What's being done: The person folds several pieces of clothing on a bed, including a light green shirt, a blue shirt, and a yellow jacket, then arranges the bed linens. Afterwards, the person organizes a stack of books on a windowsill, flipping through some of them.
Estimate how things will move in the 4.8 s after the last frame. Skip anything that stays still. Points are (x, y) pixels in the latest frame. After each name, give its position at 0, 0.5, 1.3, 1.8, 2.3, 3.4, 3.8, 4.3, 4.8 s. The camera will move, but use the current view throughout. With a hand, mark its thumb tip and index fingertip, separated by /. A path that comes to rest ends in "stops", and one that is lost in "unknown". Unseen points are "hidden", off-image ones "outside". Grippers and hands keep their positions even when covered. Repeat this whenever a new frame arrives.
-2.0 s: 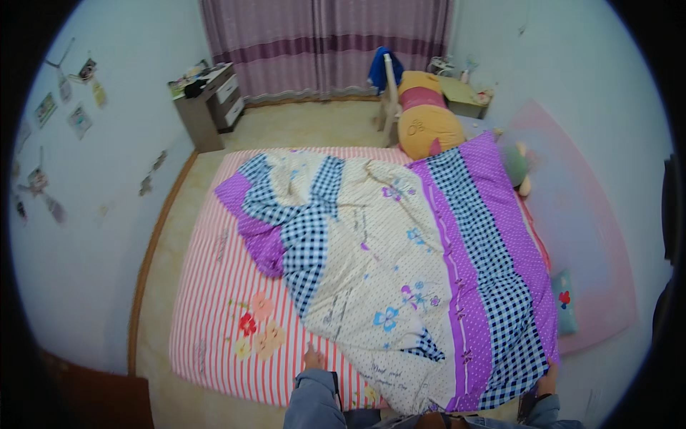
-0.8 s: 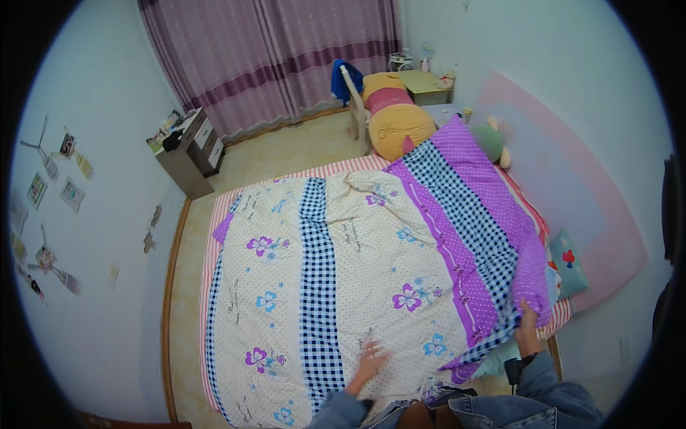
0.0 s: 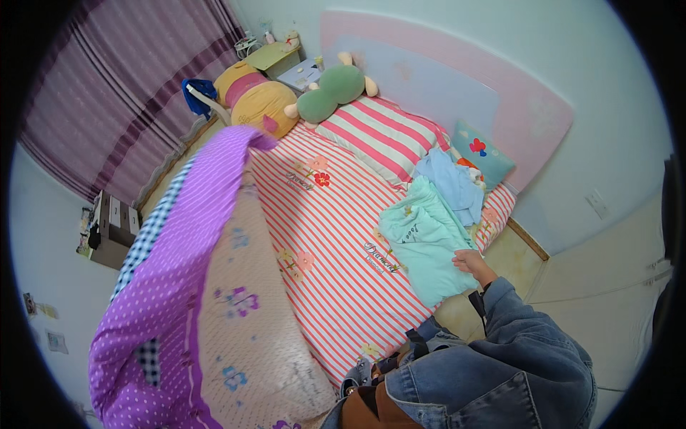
purple and cream patterned quilt: (204, 295) (222, 330) stops
mint green printed blanket: (429, 241) (427, 241) (428, 231) (357, 279) (303, 264) (362, 296) stops
left hand: (145, 368)/(142, 365) (261, 411)/(261, 411) (349, 339)/(350, 337) (339, 307)/(335, 299) (207, 341)/(199, 331) (320, 390)/(322, 392) (335, 369)/(327, 377) (335, 369)/(327, 374) (345, 361)/(346, 367)
right hand: (458, 253)/(455, 254) (450, 254)/(455, 248) (418, 267)/(421, 259) (365, 304)/(363, 315) (401, 158)/(391, 152) (471, 263)/(467, 253) (476, 258)/(475, 250) (478, 253)/(477, 248) (475, 254)/(478, 243)

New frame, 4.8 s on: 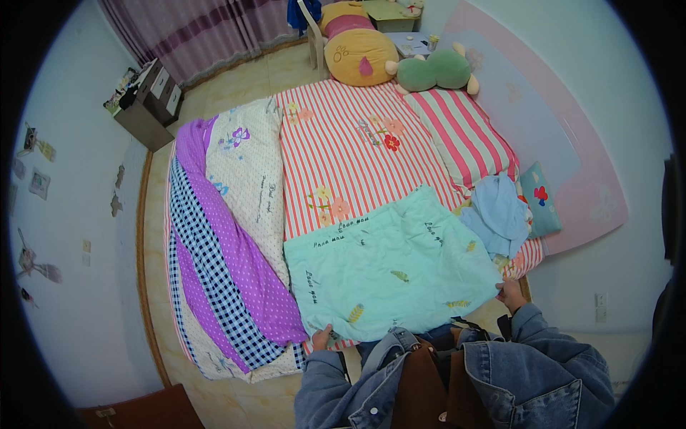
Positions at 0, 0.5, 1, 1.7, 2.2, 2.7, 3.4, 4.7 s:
mint green printed blanket: (391, 270) (391, 270) (408, 262) (436, 260) (437, 259) (423, 263) (338, 230) (358, 240)
left hand: (330, 324)/(325, 330) (338, 325)/(330, 327) (401, 306)/(392, 294) (394, 266)/(386, 257) (411, 279)/(395, 272) (357, 259)/(357, 268) (108, 339)/(112, 314) (138, 412)/(139, 387)
right hand: (497, 285)/(503, 277) (494, 279)/(493, 279) (436, 240)/(437, 242) (407, 302)/(401, 274) (413, 275)/(411, 276) (425, 288)/(418, 279) (571, 198)/(572, 182) (555, 216)/(544, 203)

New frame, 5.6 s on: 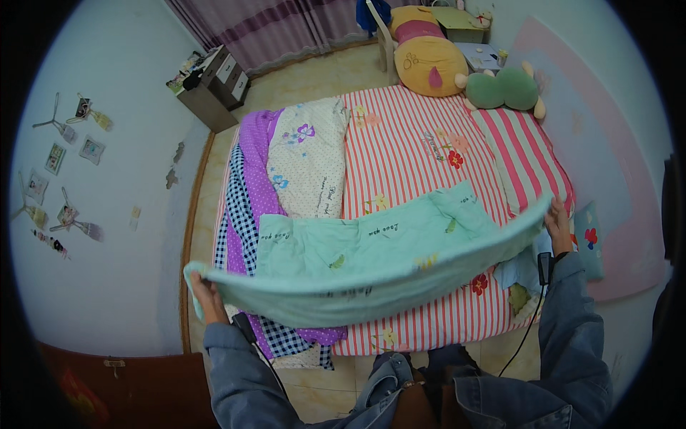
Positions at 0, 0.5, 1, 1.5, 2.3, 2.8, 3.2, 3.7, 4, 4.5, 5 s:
mint green printed blanket: (370, 268) (371, 262) (372, 259) (369, 257) (356, 265) (394, 243) (401, 253) (404, 250) (406, 255) (372, 265) (372, 265)
light blue shorts: (522, 257) (522, 257) (522, 257) (522, 257) (522, 257) (522, 257) (522, 257) (522, 257) (522, 257) (522, 257) (557, 242)
left hand: (194, 274)/(197, 267) (259, 311)/(261, 319) (245, 303)/(251, 305) (270, 289)/(276, 284) (222, 315)/(223, 311) (382, 302)/(383, 287) (342, 314)/(325, 309) (317, 310)/(304, 306) (312, 317)/(301, 312) (366, 344)/(365, 340) (387, 325)/(386, 323)
right hand: (553, 204)/(553, 195) (541, 309)/(538, 306) (531, 300)/(529, 298) (512, 311)/(511, 308) (497, 309)/(493, 306) (495, 312)/(489, 311) (483, 282)/(480, 287) (485, 268)/(482, 268) (487, 271)/(491, 267) (444, 277)/(452, 266) (544, 269)/(558, 274)

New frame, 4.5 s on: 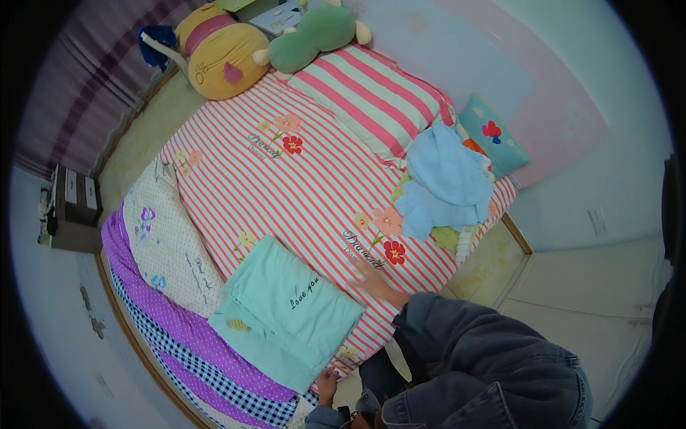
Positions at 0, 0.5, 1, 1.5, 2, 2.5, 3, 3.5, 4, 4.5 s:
light blue shorts: (450, 172) (446, 172) (356, 290) (329, 366) (323, 344) (311, 315) (295, 309) (270, 284) (272, 326) (339, 317)
left hand: (334, 372)/(333, 368) (335, 351)/(334, 348) (319, 285)/(334, 278) (332, 381)/(334, 353) (308, 377)/(299, 366) (277, 351)/(265, 344) (244, 352)/(229, 351) (283, 334)/(257, 313) (208, 394)/(205, 340) (308, 350)/(291, 331)
right hand: (350, 283)/(352, 264) (456, 194)/(475, 188) (387, 374)/(371, 365) (346, 352)/(312, 329) (325, 337)/(311, 335) (352, 318)/(337, 302) (311, 284)/(302, 256) (276, 333)/(268, 324) (303, 324)/(279, 300) (355, 303)/(336, 284)

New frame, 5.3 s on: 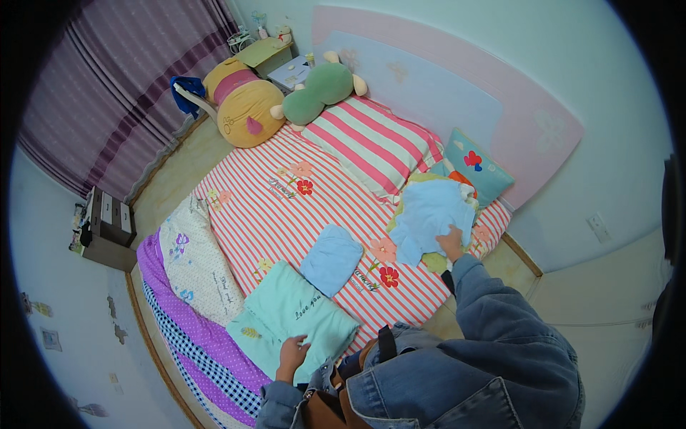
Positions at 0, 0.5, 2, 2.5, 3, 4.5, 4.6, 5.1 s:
light blue shirt: (433, 218) (430, 218) (428, 218) (485, 183) outside (174, 395) (170, 390) hidden
left hand: (309, 345)/(305, 336) (303, 371)/(300, 369) (300, 362)/(298, 360) (302, 322)/(296, 310) (306, 279)/(279, 252) (190, 333)/(186, 325) (188, 334)/(184, 327) (163, 384)/(161, 369)
right hand: (433, 237)/(448, 224) (450, 233)/(451, 234) (459, 222)/(458, 222) (550, 111)/(547, 96) (196, 268)/(189, 274) (244, 245)/(249, 235) (248, 238)/(254, 229) (241, 240)/(252, 236)

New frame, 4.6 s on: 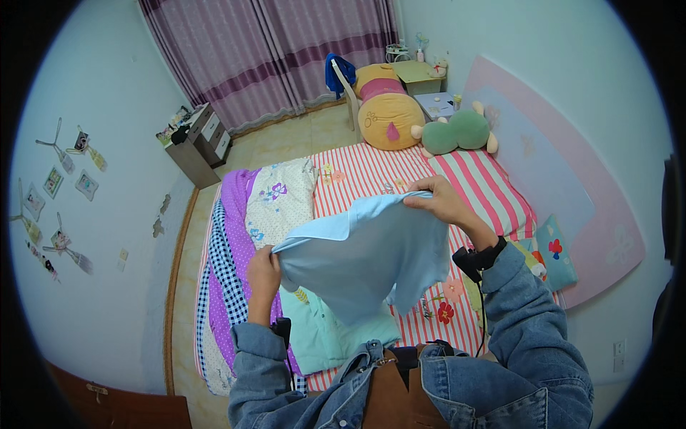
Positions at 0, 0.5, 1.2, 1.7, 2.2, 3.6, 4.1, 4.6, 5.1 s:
light blue shirt: (364, 252) (344, 245) (361, 271) (377, 273) (372, 277) (389, 307) (341, 249) (347, 257) (373, 334)
left hand: (273, 255)/(273, 248) (244, 274)/(251, 262) (310, 253)/(322, 250) (361, 254)/(352, 227) (356, 254)/(363, 242) (363, 273)/(366, 259) (382, 270)/(373, 268) (390, 272)/(382, 269) (381, 268)/(377, 263)
right hand: (406, 204)/(409, 201) (429, 195)/(426, 200) (392, 220)/(382, 227) (373, 259)/(369, 251) (391, 262)/(384, 249) (381, 285)/(376, 231) (366, 337)/(343, 314) (362, 336)/(342, 308) (354, 310)/(331, 293)

